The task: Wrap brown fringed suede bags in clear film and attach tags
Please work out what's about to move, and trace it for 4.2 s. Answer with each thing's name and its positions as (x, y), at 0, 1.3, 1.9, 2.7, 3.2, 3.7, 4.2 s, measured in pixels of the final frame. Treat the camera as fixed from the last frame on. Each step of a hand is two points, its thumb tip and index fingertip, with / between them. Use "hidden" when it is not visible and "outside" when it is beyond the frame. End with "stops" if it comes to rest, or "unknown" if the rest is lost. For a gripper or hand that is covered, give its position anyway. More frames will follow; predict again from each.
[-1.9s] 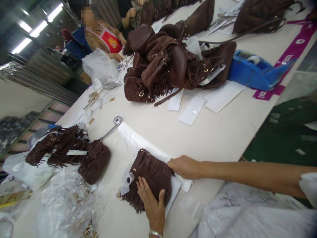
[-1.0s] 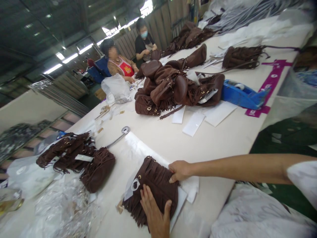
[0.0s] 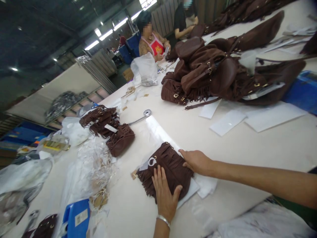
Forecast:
left hand: (177, 184)/(163, 169) (163, 189)/(169, 183) (155, 233)/outside (181, 199)/(168, 181) (181, 197)/(168, 180) (184, 202)/(170, 181) (181, 198)/(169, 180)
right hand: (184, 163)/(179, 154) (195, 168)/(192, 168) (169, 179)/(165, 180) (169, 173)/(164, 170) (177, 187)/(172, 185) outside unknown

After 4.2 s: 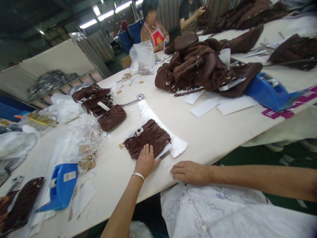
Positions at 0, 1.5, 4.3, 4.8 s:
clear film strip: (169, 169) (169, 169) hidden (149, 150)
left hand: (159, 158)/(152, 146) (160, 159)/(153, 145) (144, 147)/(143, 138) (143, 148)/(145, 142)

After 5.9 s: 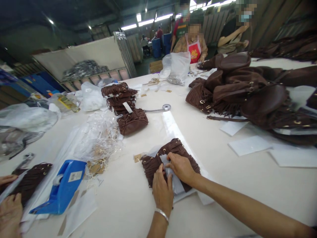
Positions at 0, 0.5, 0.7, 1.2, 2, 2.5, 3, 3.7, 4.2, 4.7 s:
brown fringed suede bag: (170, 167) (170, 166) (169, 167) (171, 167) (171, 167) (168, 167) (168, 166) (169, 166) (170, 157) (169, 165)
clear film strip: (172, 175) (173, 176) (173, 175) (168, 167) (168, 166) (168, 167) (169, 170) (169, 169) (164, 159) (168, 168)
left hand: (168, 174)/(163, 165) (168, 176)/(170, 167) (168, 175)/(170, 165) (167, 175)/(170, 165) (168, 177)/(170, 167) (168, 176)/(169, 166) (168, 173)/(169, 167) (162, 170)/(164, 169) (160, 149)/(158, 146) (163, 164)/(164, 168)
right hand: (168, 163)/(168, 161) (171, 162)/(169, 160) (168, 158)/(165, 155) (153, 131)/(154, 131) (145, 132)/(148, 132) (150, 134)/(152, 135) (170, 165)/(169, 166) (171, 170)/(172, 171) (167, 168)/(169, 169) (172, 175)/(173, 174)

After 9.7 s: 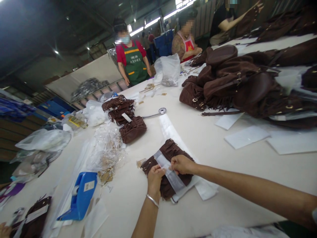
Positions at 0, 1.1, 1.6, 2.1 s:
left hand: (166, 168)/(162, 165) (170, 168)/(167, 174) stops

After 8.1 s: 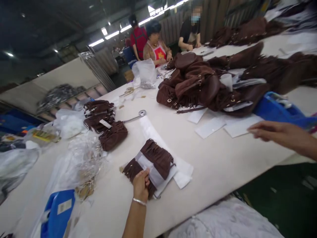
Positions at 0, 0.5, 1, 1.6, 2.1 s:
piece of clear tape: (249, 130) (149, 169) stops
right hand: (238, 133)/(239, 135) (151, 170)/(151, 170) (151, 170)/(151, 166) (154, 170)/(153, 166) (156, 170)/(153, 166)

